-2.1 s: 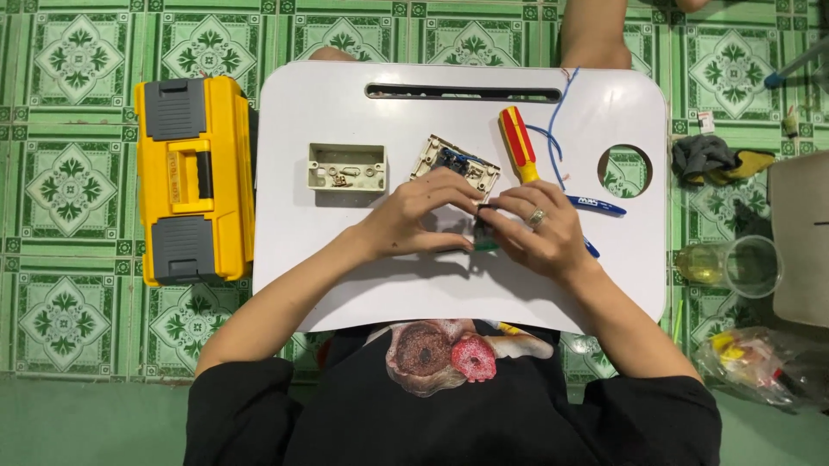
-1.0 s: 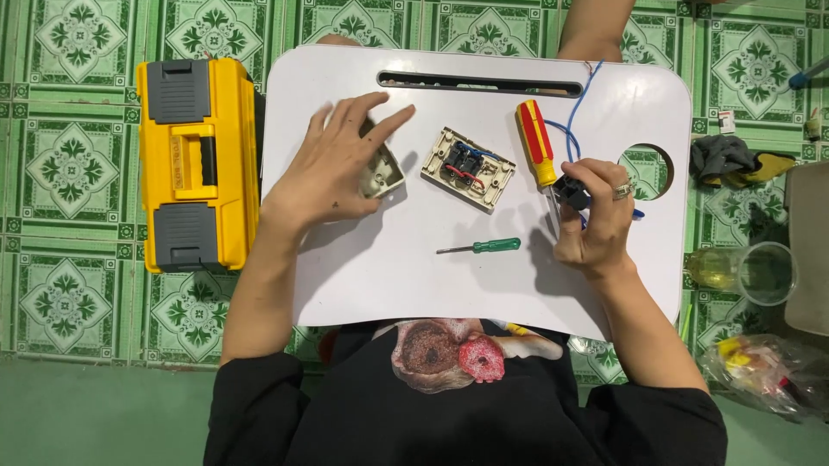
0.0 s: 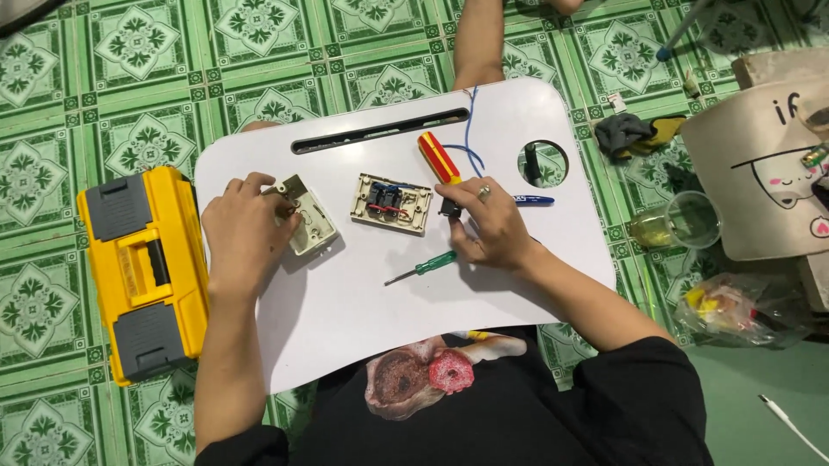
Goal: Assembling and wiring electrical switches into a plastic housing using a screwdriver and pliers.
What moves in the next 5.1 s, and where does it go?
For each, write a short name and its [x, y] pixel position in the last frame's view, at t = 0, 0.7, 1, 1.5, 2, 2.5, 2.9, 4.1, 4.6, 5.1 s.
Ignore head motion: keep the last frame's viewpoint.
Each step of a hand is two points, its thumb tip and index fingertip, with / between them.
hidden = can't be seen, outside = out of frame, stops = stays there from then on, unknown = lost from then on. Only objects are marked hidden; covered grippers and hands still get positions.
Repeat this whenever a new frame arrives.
small black switch module: [451, 207] [452, 207] [452, 206] [448, 213] [432, 227] [423, 235] [423, 236] [420, 240] stops
left hand: [295, 219]/[284, 217] [289, 219]/[285, 215] [290, 227]/[283, 222] [328, 213]/[331, 203] [396, 230]/[404, 222] [406, 243]/[407, 234] [410, 245]/[409, 240] [408, 246]/[406, 242] [414, 250]/[411, 245] [417, 255]/[409, 249]
right hand: [453, 219]/[437, 187] [453, 219]/[440, 187] [452, 219]/[442, 185] [452, 225]/[430, 196] [436, 237]/[428, 215] [427, 240]/[422, 226] [428, 239]/[422, 224] [426, 244]/[420, 231] [425, 250]/[417, 237] [426, 253]/[419, 240]

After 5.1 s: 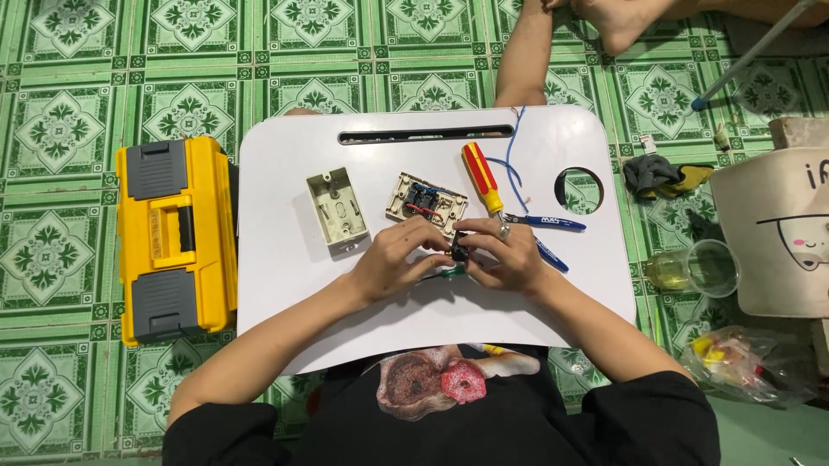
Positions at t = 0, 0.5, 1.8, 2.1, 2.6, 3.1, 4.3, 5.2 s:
small black switch module: [460, 247] [461, 248] [465, 245] [476, 231] [453, 218] [446, 220] stops
left hand: [453, 257]/[447, 250] [454, 258]/[451, 253] [447, 234]/[453, 221] [421, 197]/[449, 214] [428, 217]/[432, 216] [433, 222]/[433, 207] [432, 229]/[429, 221] [435, 233]/[437, 231]
right hand: [462, 256]/[458, 242] [464, 253]/[458, 243] [465, 251]/[461, 238] [479, 237]/[475, 214] [453, 231]/[449, 207] [443, 231]/[439, 195] [463, 228]/[452, 197] [466, 230]/[451, 211]

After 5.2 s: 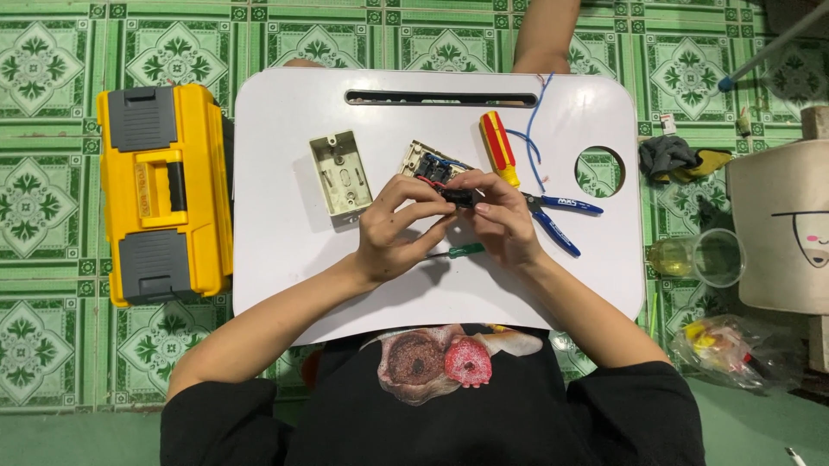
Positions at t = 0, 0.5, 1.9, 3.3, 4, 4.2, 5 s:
left hand: [453, 211]/[455, 209] [442, 197]/[458, 190] [450, 196]/[455, 203] [438, 190]/[446, 195] [448, 198]/[451, 204] [451, 200]/[452, 204] [448, 199]/[445, 201]
right hand: [483, 207]/[467, 185] [492, 204]/[475, 182] [474, 209]/[462, 187] [456, 204]/[462, 170] [449, 212]/[454, 198] [451, 211]/[453, 193] [460, 203]/[458, 194]

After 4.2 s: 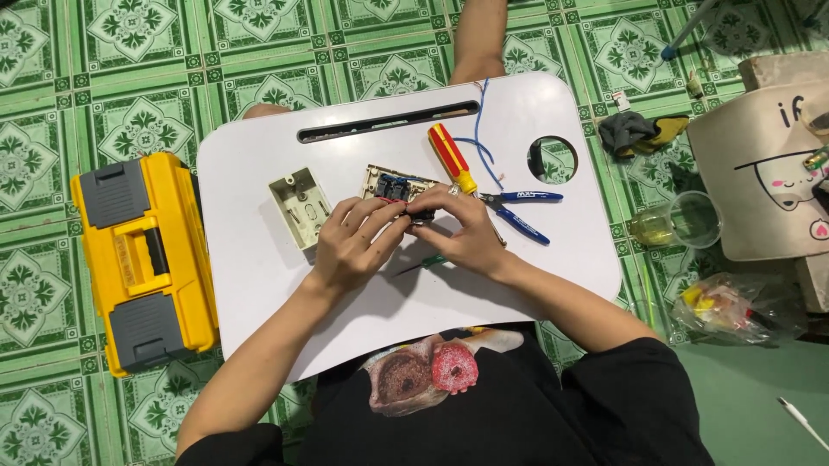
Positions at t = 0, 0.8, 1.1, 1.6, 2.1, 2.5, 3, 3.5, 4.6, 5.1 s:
beige plastic housing box: [302, 207] [302, 207] [302, 207] [302, 207] [302, 207] [302, 207] [291, 215] hidden hidden [315, 223]
small black switch module: [421, 215] [419, 216] [418, 216] [417, 227] [416, 236] [416, 243] [408, 256] [387, 264] [377, 250] [377, 250]
left hand: [403, 217]/[405, 220] [401, 216]/[398, 219] [401, 216]/[400, 220] [400, 221]/[404, 222] [404, 219]/[407, 215] [385, 245]/[396, 184] [291, 259]/[286, 181] [336, 160]/[316, 170] [332, 104]/[334, 101] [319, 115]/[334, 128]
right hand: [409, 226]/[406, 209] [417, 217]/[411, 209] [415, 221]/[407, 213] [413, 223]/[407, 224] [408, 231]/[410, 226] [406, 250]/[408, 239] [397, 271]/[403, 258] [386, 280]/[382, 273] [391, 146]/[371, 96] [424, 150]/[409, 99]

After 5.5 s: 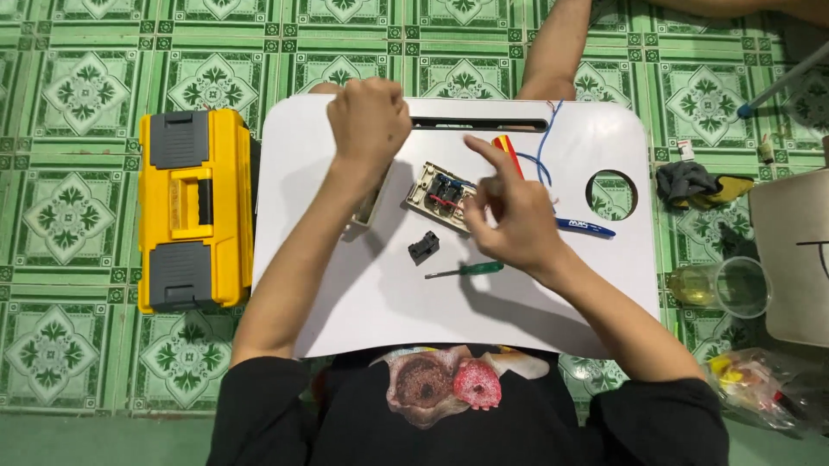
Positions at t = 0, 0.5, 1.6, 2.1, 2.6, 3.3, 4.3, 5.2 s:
beige plastic housing box: [368, 205] [361, 186] [369, 191] [370, 190] [365, 187] [367, 185] stops
left hand: [385, 105]/[397, 119] [345, 172]/[357, 160] [371, 179]/[366, 174] [371, 179]/[366, 168] [361, 179]/[362, 170] [345, 193]/[346, 185] [347, 179]/[354, 174] [344, 185]/[350, 183]
right hand: [473, 205]/[468, 138] [448, 254]/[428, 227] [452, 262]/[430, 241] [454, 259]/[429, 237] [451, 253]/[428, 235] stops

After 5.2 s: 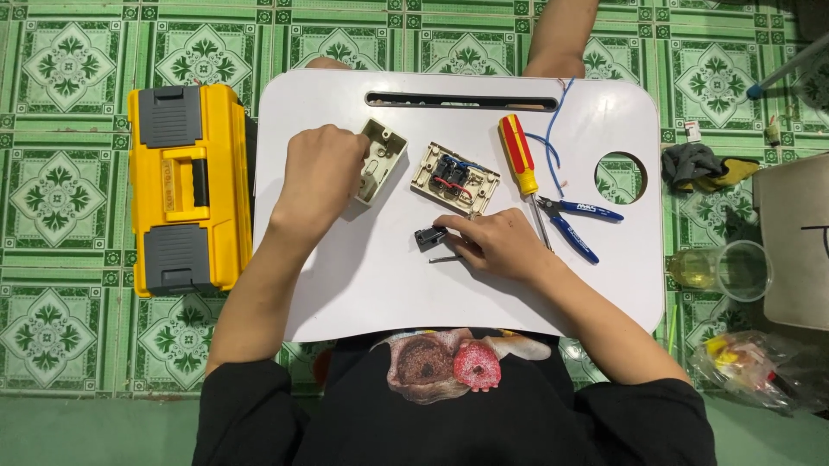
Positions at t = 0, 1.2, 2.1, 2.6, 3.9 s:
small black switch module: [430, 237] [439, 233] [444, 166] [354, 101] [321, 91]
small green-handled screwdriver: [451, 259] [468, 261] [474, 261] [455, 268] [455, 267]
left hand: [345, 165]/[351, 163] [428, 245]/[429, 224] [439, 170]/[442, 157] [357, 105]/[363, 81] [310, 101]/[339, 77]
right hand: [453, 238]/[433, 221] [472, 265]/[469, 255] [471, 262]/[474, 253] [444, 275]/[463, 258] [440, 277]/[452, 259]

